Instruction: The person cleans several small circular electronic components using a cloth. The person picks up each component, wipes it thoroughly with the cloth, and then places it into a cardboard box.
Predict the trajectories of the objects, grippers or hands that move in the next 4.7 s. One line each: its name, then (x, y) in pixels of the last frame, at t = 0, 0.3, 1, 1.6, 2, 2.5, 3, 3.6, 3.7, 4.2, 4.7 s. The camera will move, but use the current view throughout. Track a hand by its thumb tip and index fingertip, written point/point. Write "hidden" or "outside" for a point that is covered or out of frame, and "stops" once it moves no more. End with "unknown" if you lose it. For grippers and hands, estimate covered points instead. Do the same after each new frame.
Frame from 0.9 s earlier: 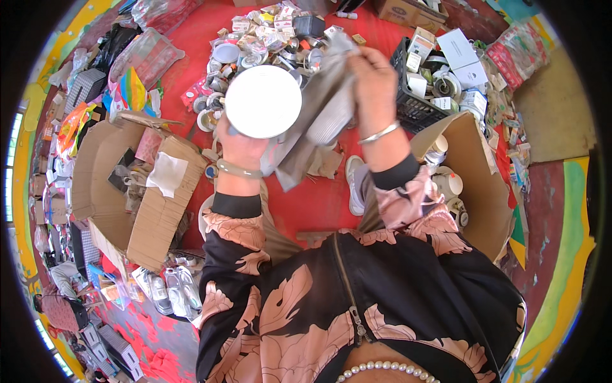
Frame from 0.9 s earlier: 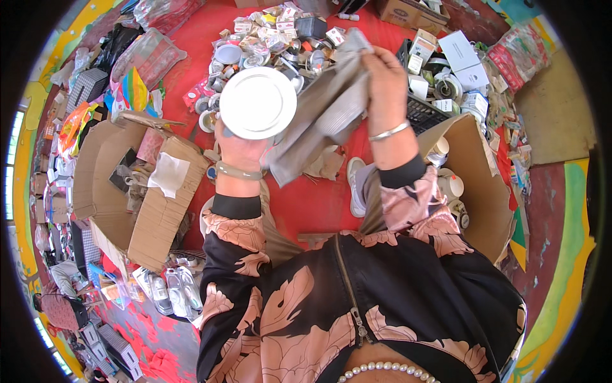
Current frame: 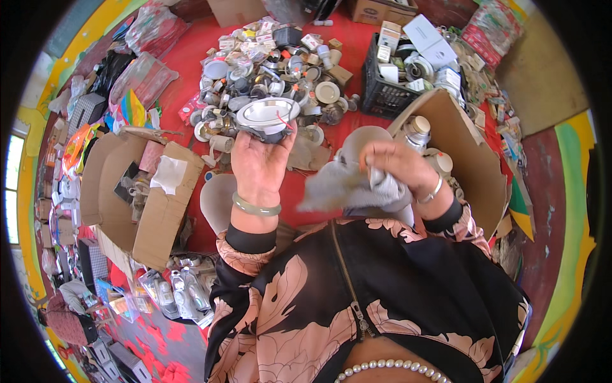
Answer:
round white downlight with dark gray back: (268, 118) (291, 122) (320, 124) (357, 142) (380, 147) (364, 161) (356, 179) (322, 150) (329, 148) (327, 175) (322, 125)
gray cleaning cloth: (356, 189) (366, 203) (424, 156) (389, 138) (411, 140) (393, 146) (375, 150) (364, 154) (373, 147) (368, 151) (398, 203)
left hand: (246, 121)/(261, 105) (273, 119)/(288, 107) (336, 133)/(294, 108) (371, 167)/(360, 134) (364, 165)/(346, 136) (337, 152)/(336, 146) (337, 156)/(342, 158) (283, 141)/(296, 125) (283, 141)/(299, 123) (293, 144)/(304, 137) (299, 116)/(309, 107)
right hand: (368, 159)/(364, 167) (389, 203)/(388, 200) (467, 122)/(453, 116) (385, 139)/(376, 121) (414, 126)/(396, 118) (391, 141)/(373, 131) (369, 158)/(359, 150) (367, 156)/(351, 138) (372, 147)/(357, 130) (370, 162)/(362, 148) (411, 199)/(423, 187)

